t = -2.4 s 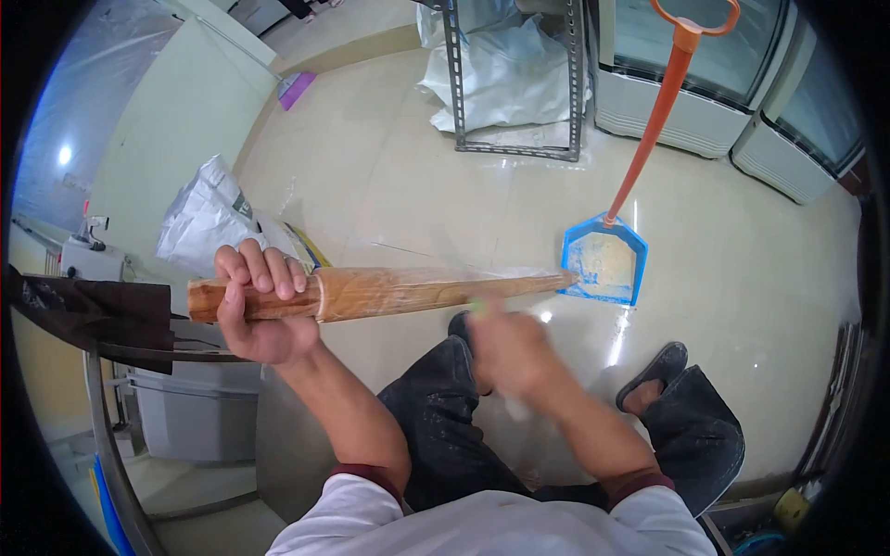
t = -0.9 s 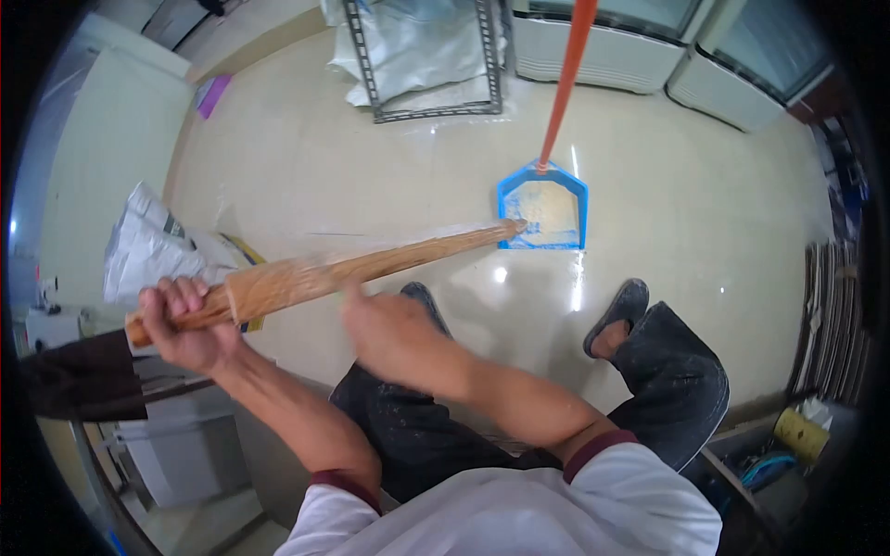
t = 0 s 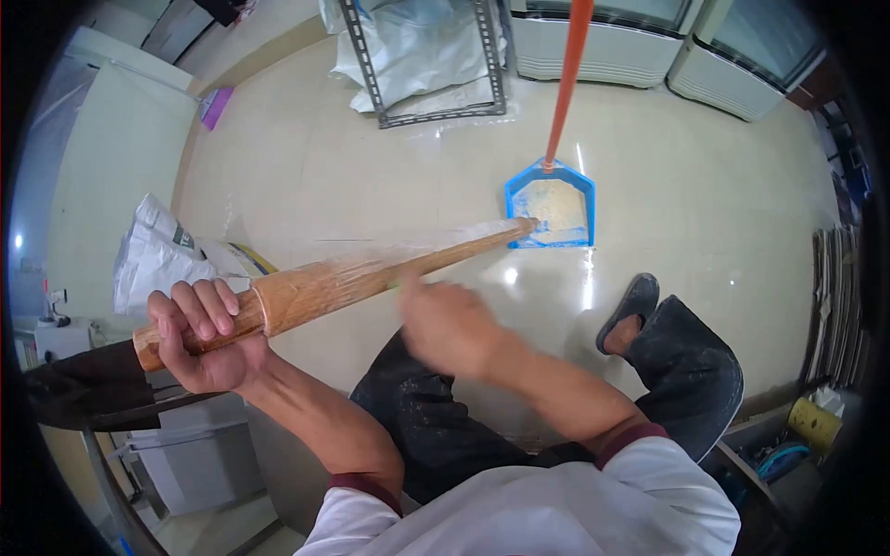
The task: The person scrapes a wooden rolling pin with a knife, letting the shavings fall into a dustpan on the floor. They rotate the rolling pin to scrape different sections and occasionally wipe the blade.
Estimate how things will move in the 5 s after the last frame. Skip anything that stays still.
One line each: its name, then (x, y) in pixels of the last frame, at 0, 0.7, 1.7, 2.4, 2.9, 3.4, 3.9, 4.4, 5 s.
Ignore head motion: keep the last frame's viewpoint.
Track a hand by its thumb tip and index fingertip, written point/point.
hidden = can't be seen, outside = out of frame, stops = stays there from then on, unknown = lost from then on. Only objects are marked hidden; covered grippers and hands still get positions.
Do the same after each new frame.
wooden rolling pin: (359, 277) (372, 265) (363, 277) (357, 265) (353, 271) (385, 252) (391, 248) (393, 243) (394, 240)
green-handled knife: (389, 264) (423, 275) (438, 265) (440, 267) (516, 234) (444, 242) (493, 241) (514, 235) (505, 236)
left hand: (159, 322)/(179, 329) (157, 310)/(178, 318) (162, 320)/(178, 329) (165, 315)/(182, 323) (167, 320)/(184, 321) (172, 282)/(187, 291) (173, 272)/(189, 287) (169, 267)/(182, 278) (171, 256)/(189, 271)
right hand: (415, 319)/(420, 291) (447, 315)/(448, 301) (447, 304)/(455, 297) (445, 297)/(455, 287) (521, 257)/(526, 258) (453, 275)/(454, 269) (500, 263)/(500, 255) (516, 251)/(521, 249) (509, 253)/(513, 247)

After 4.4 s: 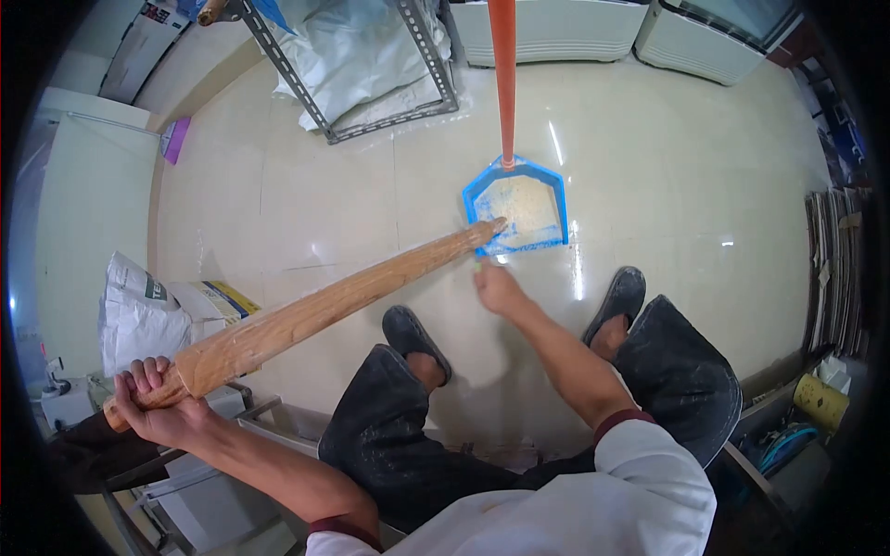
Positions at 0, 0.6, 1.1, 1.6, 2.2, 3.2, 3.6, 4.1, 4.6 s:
wooden rolling pin: (320, 307) (326, 297) (322, 294) (313, 303) (188, 406) (258, 365) (290, 335) (283, 344) (284, 341)
green-handled knife: (473, 253) (461, 257) (471, 253) (526, 260) (504, 288) (459, 269) (413, 287) (329, 344) (489, 252)
left hand: (118, 379)/(131, 387) (119, 365)/(137, 373) (119, 362)/(136, 365) (115, 381)/(134, 377) (110, 435)/(106, 391) (117, 430)/(122, 400) (113, 417)/(127, 390) (110, 392)/(128, 401) (116, 386)/(133, 396)
right hand: (476, 271)/(482, 266) (466, 276)/(472, 268) (472, 267)/(476, 259) (527, 283)/(533, 275) (502, 313)/(502, 317) (459, 295)/(470, 287) (422, 319)/(427, 308) (359, 390)/(367, 369) (489, 271)/(495, 273)

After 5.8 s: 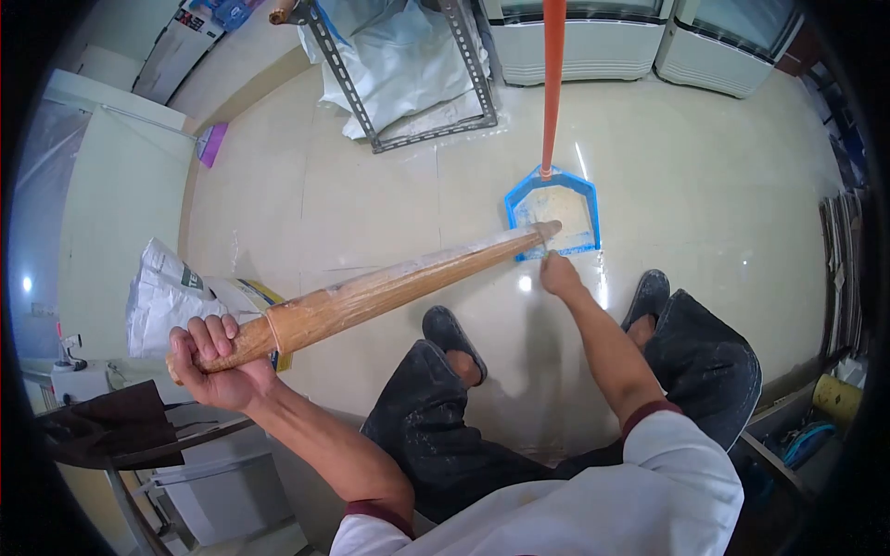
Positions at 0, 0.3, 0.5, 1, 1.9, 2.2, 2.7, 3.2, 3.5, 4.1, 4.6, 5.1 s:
wooden rolling pin: (382, 289) (390, 289) (388, 298) (392, 302) (374, 309) (380, 313) (400, 288) (281, 371) (349, 289) (371, 295) (401, 275) (392, 285)
green-handled knife: (544, 245) (524, 259) (373, 326) (337, 337) (451, 306) (332, 361) (555, 247) (411, 258) (495, 240) (352, 324) (568, 237) (421, 293)
left hand: (173, 344)/(192, 352) (166, 343)/(188, 355) (165, 345)/(186, 358) (163, 351)/(186, 361) (162, 347)/(183, 358) (167, 367)/(190, 378) (173, 355)/(196, 366) (179, 335)/(197, 340) (178, 325)/(196, 341) (171, 347)/(194, 361) (176, 339)/(196, 344) (173, 334)/(186, 333)
right hand: (544, 262)/(550, 261) (523, 295)/(524, 293) (401, 362)/(412, 351) (399, 372)/(402, 356) (455, 351)/(459, 335) (403, 405)/(395, 369) (554, 265)/(560, 267) (438, 296)/(437, 293) (506, 271)/(513, 263) (382, 355)/(397, 339) (570, 249)/(574, 253) (446, 336)/(454, 326)

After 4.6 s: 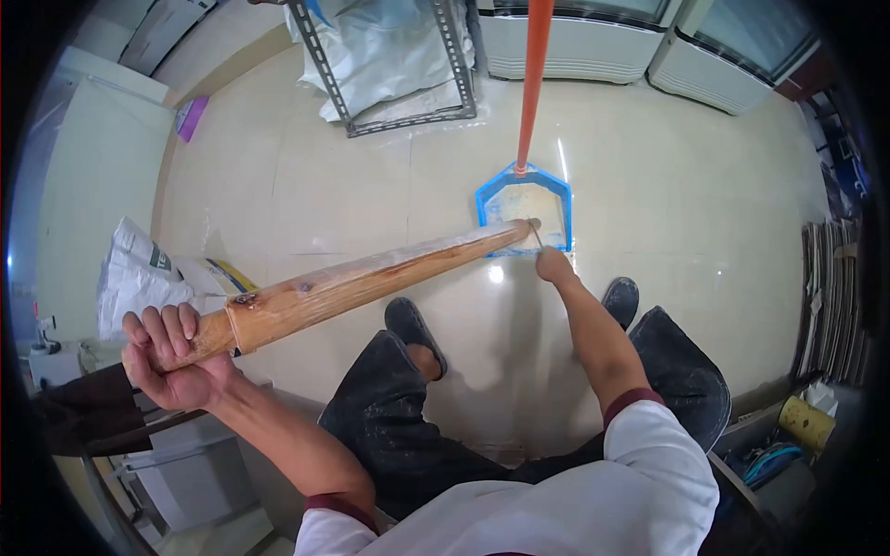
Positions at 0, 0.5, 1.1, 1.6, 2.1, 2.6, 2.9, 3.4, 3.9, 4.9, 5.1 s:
wooden rolling pin: (348, 284) (338, 294) (363, 277) (368, 270) (372, 263) (377, 259) (377, 259) (367, 258) (364, 261) (362, 254) (361, 253)
green-handled knife: (538, 239) (374, 297) (520, 241) (501, 249) (513, 243) (498, 244) (524, 242) (478, 250) (432, 255) (483, 248) (447, 256)
left hand: (129, 346)/(148, 351) (128, 338)/(139, 338) (130, 333)/(152, 351) (130, 316)/(149, 333) (130, 305)/(150, 316) (135, 299)/(149, 307) (136, 305)/(152, 312) (134, 301)/(146, 305) (134, 303)/(146, 304) (145, 298)/(141, 293) (147, 294)/(141, 294)
right hand: (539, 251)/(542, 255) (397, 343)/(406, 332) (513, 261)/(518, 262) (504, 265)/(509, 265) (513, 257)/(516, 256) (495, 261)/(495, 259) (516, 256)/(515, 253) (475, 272)/(476, 267) (444, 289)/(445, 288) (478, 264)/(479, 269) (448, 279)/(450, 282)

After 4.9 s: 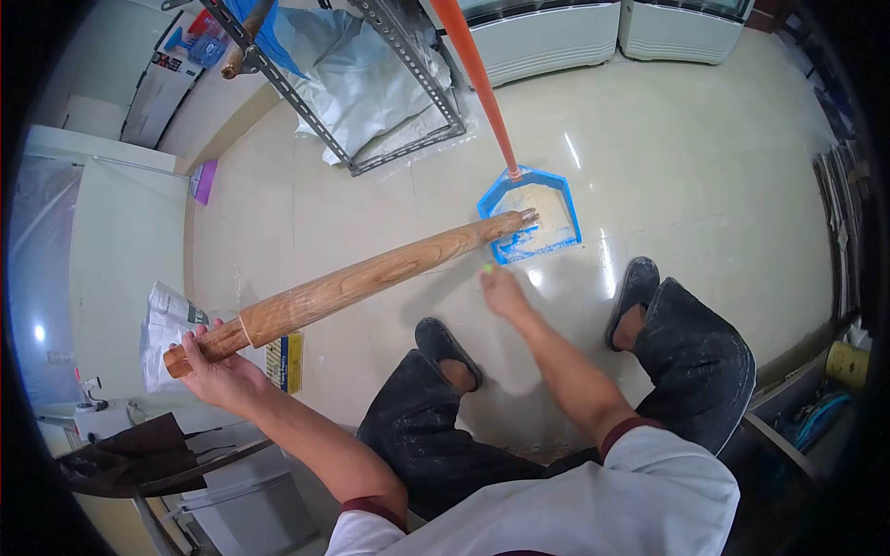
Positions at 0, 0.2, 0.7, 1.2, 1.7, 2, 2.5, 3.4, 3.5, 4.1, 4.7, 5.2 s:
wooden rolling pin: (359, 281) (358, 280) (355, 282) (350, 295) (339, 316) (328, 323) (313, 351) (314, 359) (324, 347) (364, 307) (358, 302) (332, 307)
green-handled knife: (484, 256) (447, 269) (481, 255) (436, 272) (382, 310) (452, 287) (369, 338) (338, 354) (414, 307) (537, 235) (448, 262) (423, 266)
left hand: (183, 338)/(179, 336) (184, 335)/(180, 337) (185, 341)/(178, 341) (182, 355)/(181, 354) (177, 368)/(194, 379) (169, 369)/(187, 375) (166, 390)/(187, 390) (174, 413)/(194, 406) (174, 410)/(196, 404) (174, 390)/(189, 381) (174, 371)/(190, 373) (171, 370)/(188, 374)
right hand: (480, 272)/(485, 277) (451, 290)/(456, 294) (480, 274)/(484, 275) (436, 303)/(438, 307) (384, 340)/(393, 340) (447, 310)/(453, 320) (375, 364)/(388, 358) (353, 386)/(368, 370) (423, 334)/(437, 325) (536, 252)/(541, 256) (456, 288)/(460, 296) (431, 297)/(442, 295)

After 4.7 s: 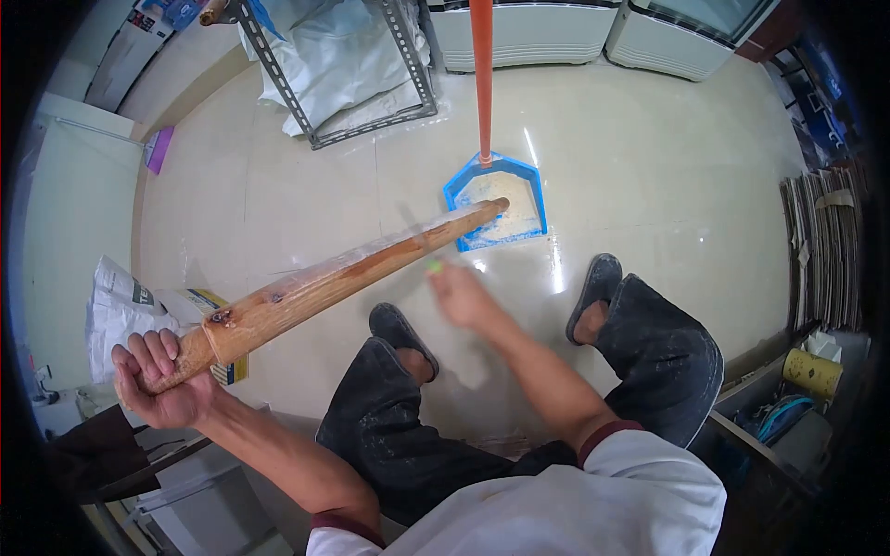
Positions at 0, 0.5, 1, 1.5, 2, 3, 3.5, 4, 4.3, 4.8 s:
wooden rolling pin: (331, 284) (304, 289) (281, 318) (230, 370) (193, 413) (284, 339) (331, 271) (329, 284) (302, 303) (307, 295)
green-handled knife: (423, 243) (398, 246) (360, 290) (505, 250) (543, 192) (357, 277) (490, 210) (407, 234) (271, 309) (319, 293)
left hand: (116, 369)/(134, 372) (112, 368)/(132, 374) (108, 377)/(124, 380) (106, 396)/(113, 377) (101, 385)/(122, 385) (99, 383)/(122, 388) (107, 353)/(126, 356) (104, 360)/(122, 360) (103, 361)/(128, 372) (107, 366)/(124, 367)
right hand: (432, 273)/(433, 282) (407, 281)/(417, 280) (376, 323)/(387, 322) (512, 290)/(514, 292) (551, 242)/(544, 233) (392, 331)/(408, 319) (501, 235)/(506, 232) (424, 276)/(431, 263) (329, 359)/(339, 340) (376, 348)/(378, 321)

